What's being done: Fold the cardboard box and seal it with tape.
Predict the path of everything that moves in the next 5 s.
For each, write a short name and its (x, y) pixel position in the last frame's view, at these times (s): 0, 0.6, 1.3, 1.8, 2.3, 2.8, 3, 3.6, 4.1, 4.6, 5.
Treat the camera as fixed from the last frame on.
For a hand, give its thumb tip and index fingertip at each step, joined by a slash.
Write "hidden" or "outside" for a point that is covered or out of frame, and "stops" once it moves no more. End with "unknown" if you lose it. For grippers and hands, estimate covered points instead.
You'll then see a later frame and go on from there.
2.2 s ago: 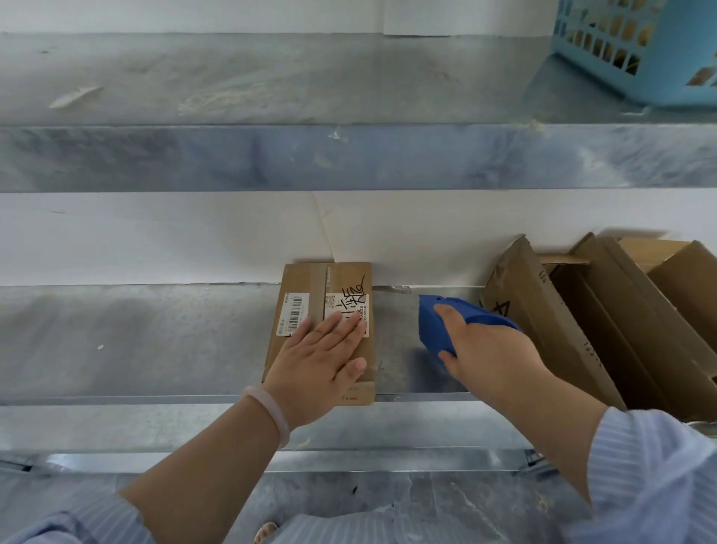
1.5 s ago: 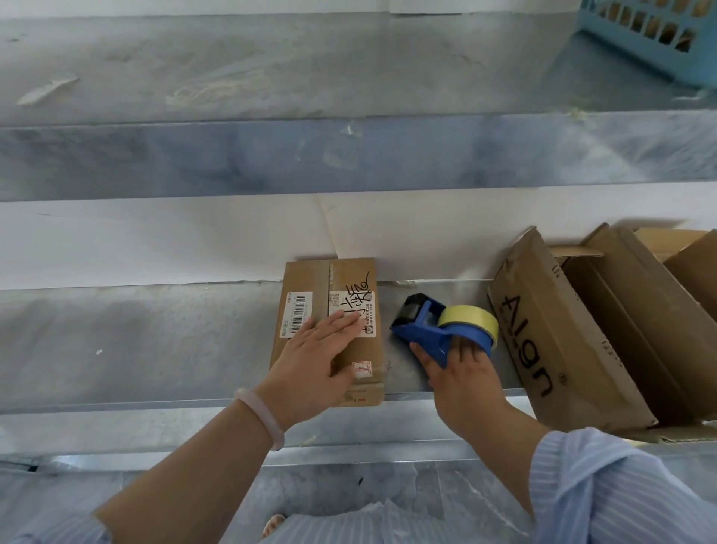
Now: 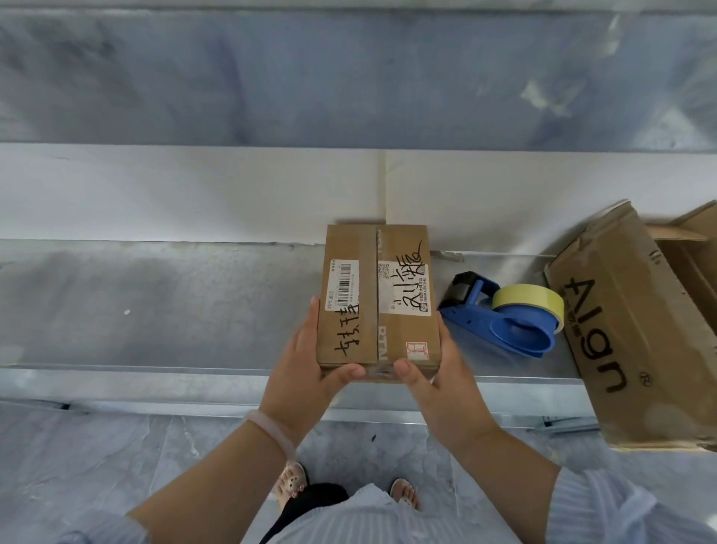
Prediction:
small cardboard box with labels and handwriting: (378, 299) (379, 300) (352, 345) (353, 326) (354, 320) (356, 316) (356, 314) (356, 328) (340, 341) (116, 376) outside
left hand: (368, 364)/(316, 295) (330, 324)/(331, 297) (286, 308)/(245, 263) (310, 313)/(286, 266) (337, 330)/(343, 288) (327, 297)/(303, 255) (323, 294)/(290, 253) (305, 307)/(285, 281) (280, 375)/(244, 316) (27, 436)/outside outside
right hand: (390, 356)/(412, 311) (414, 329)/(408, 314) (425, 300)/(411, 318) (384, 343)/(414, 280) (365, 344)/(364, 289) (385, 304)/(412, 255) (379, 291)/(406, 244) (400, 304)/(424, 255) (387, 311)/(405, 257) (196, 335)/(178, 293) outside

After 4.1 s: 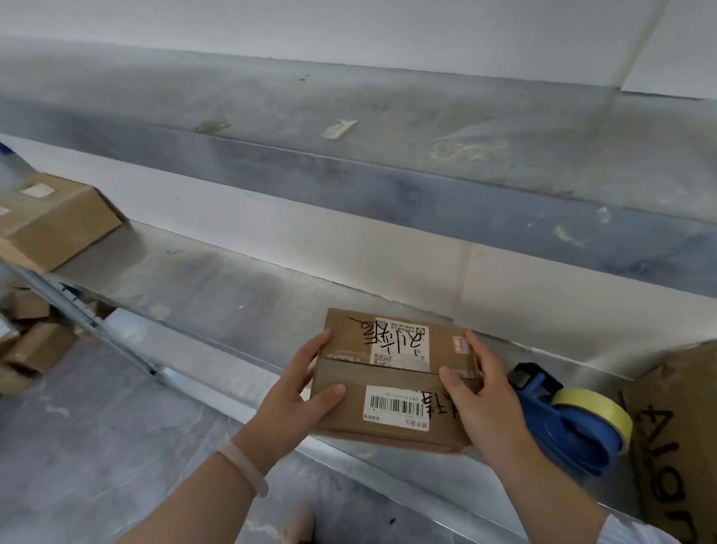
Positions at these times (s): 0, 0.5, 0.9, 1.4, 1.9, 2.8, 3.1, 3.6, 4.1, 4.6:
small cardboard box with labels and handwriting: (394, 379) (245, 348) (93, 321) (89, 273) (114, 270) (132, 263) (138, 247) stops
left hand: (343, 386)/(330, 331) (170, 367)/(151, 327) outside (15, 276)/outside (23, 271)/(11, 251) (23, 279)/(51, 251) (12, 250)/(44, 227) (71, 317)/(108, 277) outside outside
right hand: (441, 367)/(468, 326) (293, 335)/(293, 300) (104, 306)/(102, 269) (67, 266)/(71, 237) (77, 258)/(88, 232) (42, 261)/(69, 235) (16, 266)/(61, 243) (66, 348)/(120, 322) outside outside

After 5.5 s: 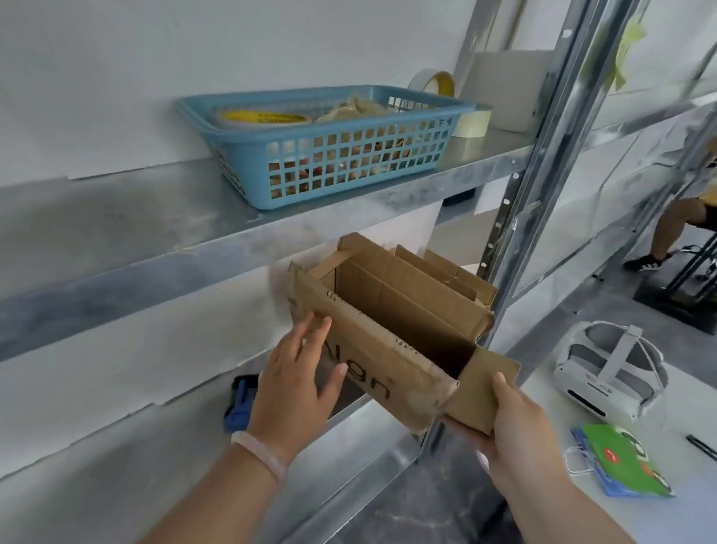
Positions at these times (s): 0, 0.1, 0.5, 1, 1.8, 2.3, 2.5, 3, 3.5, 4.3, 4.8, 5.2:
blue tape dispenser with tape roll: (242, 404) (242, 404) (242, 404) (242, 404) (242, 404) (242, 404) (242, 404) (242, 404) (242, 404) (259, 394) (318, 329) (293, 329)
Algn cardboard box: (390, 337) (395, 338) (297, 381) (92, 490) (46, 493) (58, 489) (55, 494) (59, 493) (76, 484) (114, 473) (227, 418) (267, 385)
left hand: (345, 364)/(329, 314) (334, 357)/(309, 305) (170, 429)/(92, 380) outside outside outside outside (9, 511)/(29, 458) (13, 508)/(30, 468) (45, 513)/(48, 473) (182, 431)/(186, 410) (262, 364)/(256, 362)
right hand: (493, 374)/(490, 382) (505, 365)/(497, 373) (430, 343)/(431, 350) (187, 408)/(193, 411) (126, 474)/(147, 419) (150, 444)/(166, 340) (153, 440)/(146, 362) (144, 450)/(150, 406) (278, 404)/(290, 345) (284, 402)/(270, 369) (356, 353)/(348, 312) (320, 363)/(314, 323)

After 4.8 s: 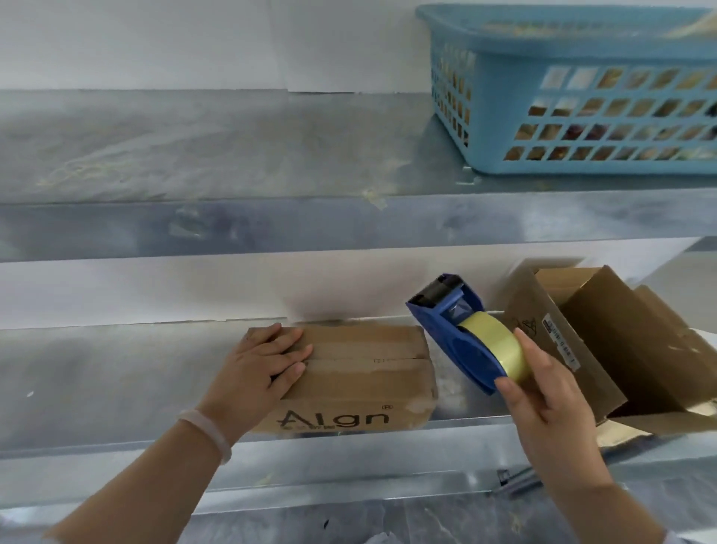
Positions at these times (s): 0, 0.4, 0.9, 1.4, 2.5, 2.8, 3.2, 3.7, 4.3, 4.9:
blue tape dispenser with tape roll: (468, 334) (445, 326) (432, 321) (459, 334) (481, 334) (487, 348) (492, 354) (468, 353) (487, 343) (486, 320)
Algn cardboard box: (342, 378) (405, 391) (413, 388) (413, 388) (413, 388) (413, 388) (413, 388) (413, 388) (413, 388) (385, 371)
left hand: (301, 361)/(311, 342) (394, 344)/(388, 336) (400, 335)/(405, 341) (413, 346)/(425, 342) (451, 345)/(431, 319) (421, 311)/(417, 288) (419, 308)/(427, 314) (382, 284)/(396, 294) (350, 287)/(363, 276) (350, 346)/(347, 330)
right hand: (501, 382)/(512, 330) (457, 376)/(469, 327) (474, 386)/(473, 329) (480, 318)/(442, 319) (487, 331)/(501, 367) (474, 343)/(475, 372) (476, 353)/(486, 379) (474, 350)/(472, 369) (527, 336)/(488, 339) (521, 307)/(491, 327)

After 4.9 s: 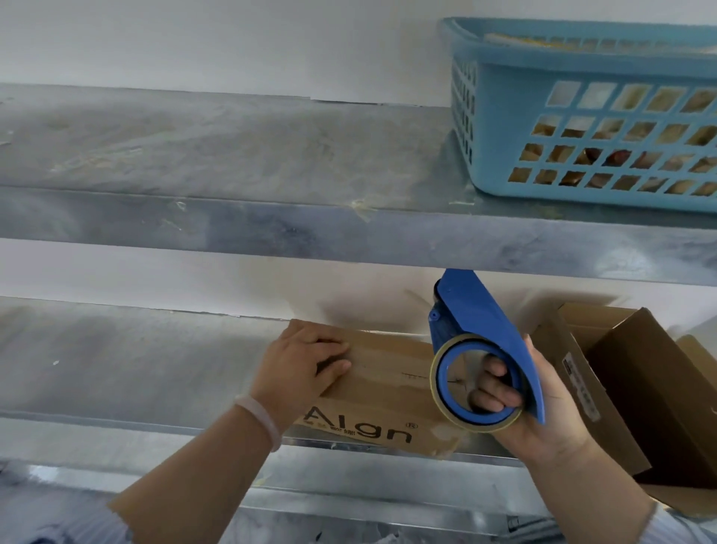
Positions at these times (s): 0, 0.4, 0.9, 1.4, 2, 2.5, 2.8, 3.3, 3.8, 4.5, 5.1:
blue tape dispenser with tape roll: (484, 351) (370, 327) (370, 323) (367, 329) (357, 333) (372, 342) (354, 347) (345, 352) (344, 355) (353, 357) (411, 366)
Algn cardboard box: (375, 390) (361, 396) (349, 400) (362, 400) (369, 400) (369, 400) (369, 400) (369, 400) (367, 398) (368, 398) (365, 393)
left hand: (349, 358)/(348, 342) (333, 357)/(342, 344) (384, 388)/(349, 323) (336, 345)/(350, 339) (303, 310)/(305, 325) (272, 308)/(286, 323) (260, 315)/(272, 329) (262, 333)/(269, 344) (286, 350)/(282, 364) (302, 324)/(300, 318) (304, 327)/(297, 305)
right hand: (526, 342)/(493, 360) (387, 319)/(373, 300) (391, 312)/(374, 322) (382, 314)/(364, 316) (369, 320)/(348, 307) (380, 338)/(364, 311) (359, 341)/(342, 307) (348, 351)/(335, 314) (346, 353)/(332, 316) (354, 357)/(340, 317) (411, 364)/(392, 326)

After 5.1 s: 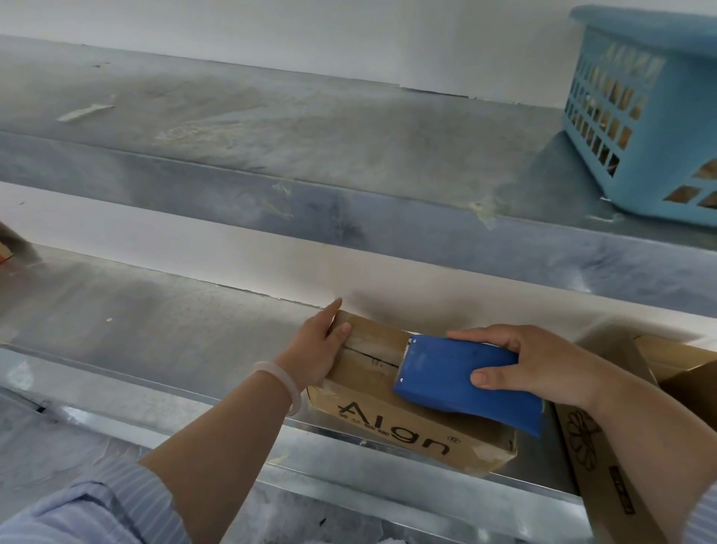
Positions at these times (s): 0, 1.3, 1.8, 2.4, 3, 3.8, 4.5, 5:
blue tape dispenser with tape roll: (465, 379) (492, 384) (510, 390) (479, 389) (476, 389) (475, 388) (508, 409) (488, 410)
Algn cardboard box: (409, 398) (411, 396) (410, 393) (359, 386) (354, 389) (351, 386) (333, 383) (316, 377)
left hand: (349, 320)/(343, 296) (376, 377)/(384, 324) (404, 402)/(411, 336) (346, 399)/(353, 334) (344, 397)/(363, 349) (360, 407)/(382, 364) (338, 408)/(362, 363) (396, 365)/(382, 318)
right hand: (466, 377)/(447, 334) (479, 374)/(463, 339) (507, 385)/(482, 340) (474, 384)/(454, 341) (471, 382)/(447, 340) (471, 381)/(447, 340) (497, 404)/(477, 361) (478, 406)/(459, 360)

